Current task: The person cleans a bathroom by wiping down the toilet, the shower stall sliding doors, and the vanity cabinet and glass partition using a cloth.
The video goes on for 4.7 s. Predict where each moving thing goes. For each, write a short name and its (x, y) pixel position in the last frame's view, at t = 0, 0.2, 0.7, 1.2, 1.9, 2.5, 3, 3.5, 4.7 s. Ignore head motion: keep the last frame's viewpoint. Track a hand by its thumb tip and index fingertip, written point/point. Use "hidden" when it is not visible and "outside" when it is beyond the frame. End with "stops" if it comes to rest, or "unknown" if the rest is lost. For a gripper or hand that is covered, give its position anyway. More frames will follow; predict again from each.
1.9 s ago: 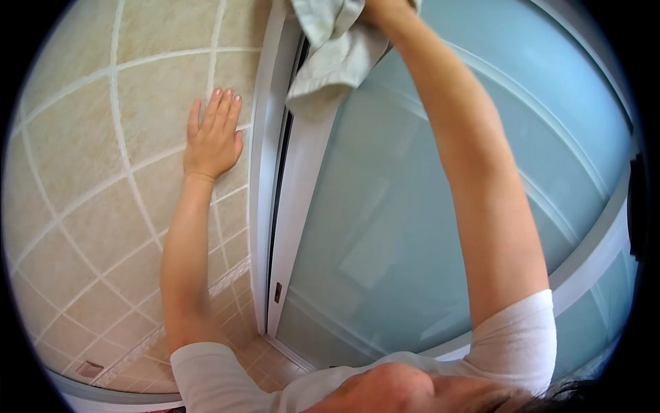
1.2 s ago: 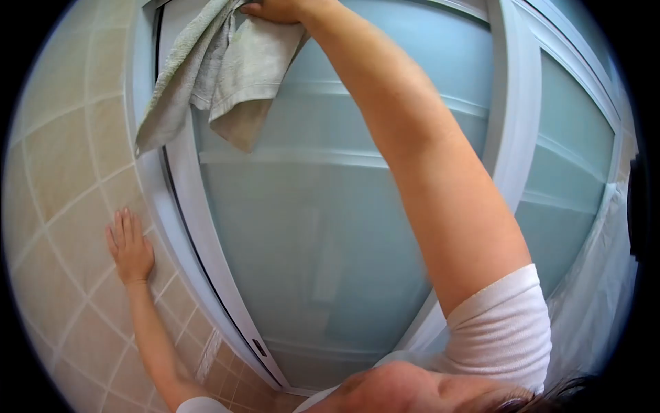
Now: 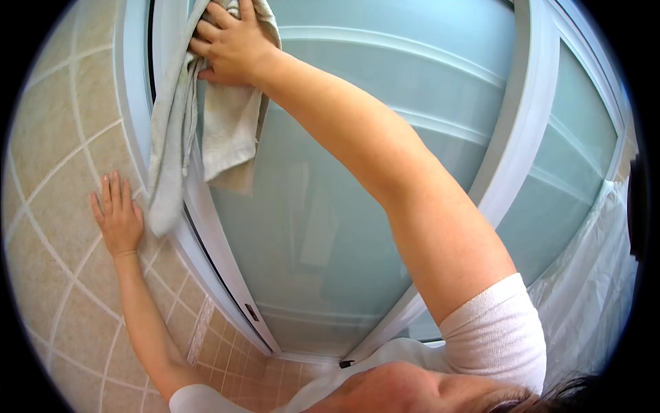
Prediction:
off-white cleaning cloth: (214, 108) (280, 111) (421, 158) (224, 156) (262, 176) (250, 128) (428, 207) (253, 165) (562, 201)
left hand: (128, 202)/(124, 176) (127, 201)/(124, 177) (128, 201)/(124, 178) (132, 204)/(127, 181) (263, 179)/(222, 162) (254, 99)/(233, 87) (453, 209)/(452, 181) (266, 151)/(241, 132) (565, 165)/(558, 151)
right hand: (207, 62)/(194, 31) (267, 70)/(251, 25) (405, 128)/(421, 90) (204, 100)/(190, 65) (224, 175)/(200, 166) (495, 166)/(510, 130) (501, 167)/(513, 135) (501, 167)/(515, 136) (549, 199)/(586, 165)

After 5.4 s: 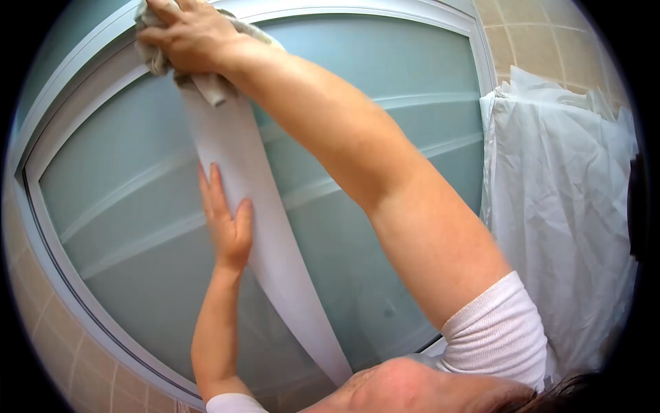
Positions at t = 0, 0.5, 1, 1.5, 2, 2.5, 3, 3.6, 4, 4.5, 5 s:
off-white cleaning cloth: (196, 52) outside (454, 28) (475, 33) (427, 20) (278, 52) (374, 50) (377, 70) (470, 101) (473, 80) (411, 101)
left hand: (243, 202)/(215, 165) (238, 211)/(212, 177) (226, 207)/(193, 182) (227, 217)/(194, 191) (236, 213)/(210, 182) (242, 205)/(218, 169) (245, 144)/(214, 108) (232, 147)/(210, 112) (234, 145)/(217, 111) (227, 151)/(215, 116) (246, 146)/(220, 112)
right hand: (159, 57)/(139, 36) outside outside (477, 27)/(475, 7) (420, 3)/outside (233, 55)/(199, 37) (333, 32)/(320, 0) (345, 61)/(335, 39) (472, 58)/(479, 42) (466, 53)/(488, 48) (373, 64)/(379, 31)

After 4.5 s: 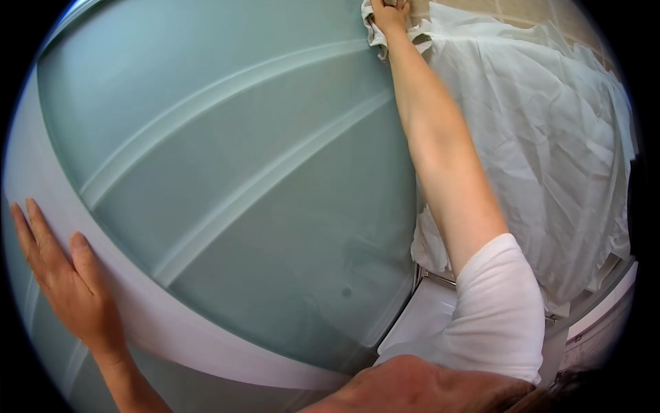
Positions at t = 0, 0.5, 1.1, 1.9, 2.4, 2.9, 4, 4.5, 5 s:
off-white cleaning cloth: (379, 26) (305, 53) (342, 79) (176, 108) (142, 303) (228, 315) (396, 167) (278, 300) (407, 168)
right hand: outside (233, 12)/outside (293, 66)/(309, 10) (92, 81)/(81, 32) (137, 315)/(109, 318) (232, 333)/(239, 337) (373, 171)/(396, 144) (292, 313)/(289, 312) (385, 174)/(403, 152)

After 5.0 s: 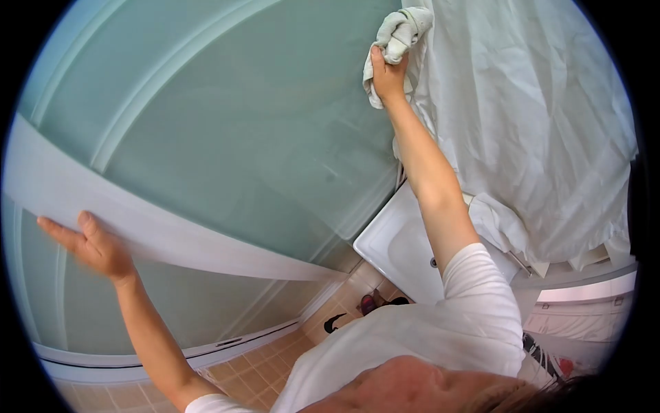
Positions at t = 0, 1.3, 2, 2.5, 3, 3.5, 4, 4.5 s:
off-white cleaning cloth: (394, 50) (395, 88) (246, 199) (76, 242) (175, 264) (224, 270) (66, 295) (159, 289)
left hand: (79, 214)/(44, 217) (80, 207)/(47, 213) (88, 210)/(51, 215) (115, 275)/(66, 273) unknown
right hand: (366, 52)/(391, 33) (369, 96)/(389, 78) (250, 222)/(256, 220) (137, 262)/(95, 254) unknown

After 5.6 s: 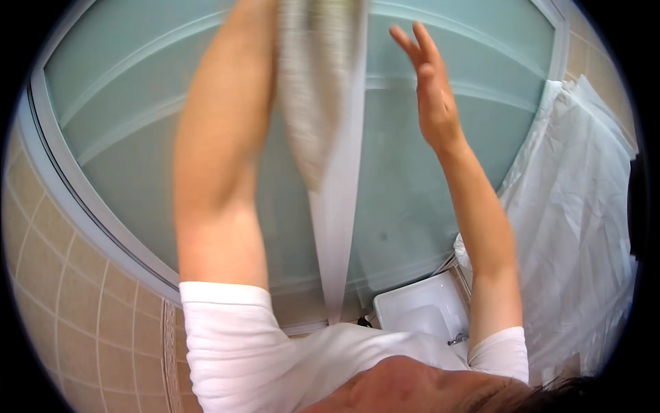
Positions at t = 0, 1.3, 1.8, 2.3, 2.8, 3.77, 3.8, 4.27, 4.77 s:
off-white cleaning cloth: (318, 77) (517, 320) hidden (590, 54) (608, 91) hidden hidden hidden hidden
large white sheet: (567, 222) (567, 222) (567, 229) (567, 235) (572, 231) (572, 235) (571, 232) (574, 229) (581, 236)
left hand: outside (514, 306)/(525, 293) (608, 130)/(608, 111) (585, 99)/(576, 105) (580, 98)/(572, 102) (578, 93)/(568, 97) (578, 93)/(568, 97) (573, 90)/(564, 92) unknown
right hand: (424, 72)/(416, 29) (509, 328)/(532, 311) unknown

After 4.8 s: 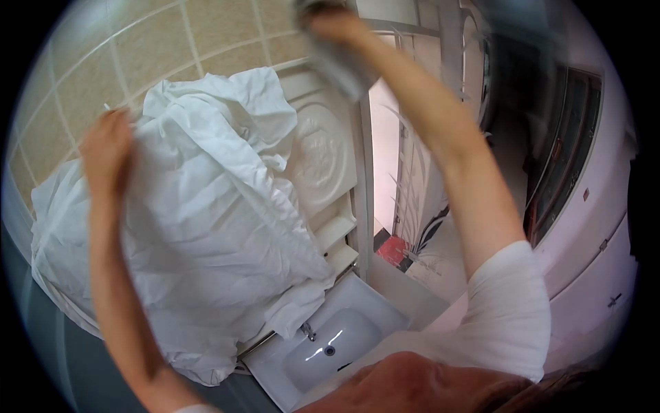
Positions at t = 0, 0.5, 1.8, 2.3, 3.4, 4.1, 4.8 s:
off-white cleaning cloth: (332, 50) (325, 74) (368, 118) (324, 167) (321, 156) (331, 118) (274, 208)
large white sheet: (186, 222) (209, 192) (189, 216) (180, 222) (175, 227) (183, 221) (179, 229)
left hand: (115, 127)/(112, 122) (206, 84)/(188, 104) (207, 86)/(189, 107) (206, 85)/(194, 71) (213, 87)/(218, 82) (238, 84)/(212, 97) (204, 79)/(213, 70)
right hand: (305, 25)/(305, 23) (328, 48)/(329, 45) (373, 100)/(362, 89) (329, 167)/(315, 148) (327, 160)/(334, 131) (338, 104)/(338, 84) (281, 212)/(270, 194)

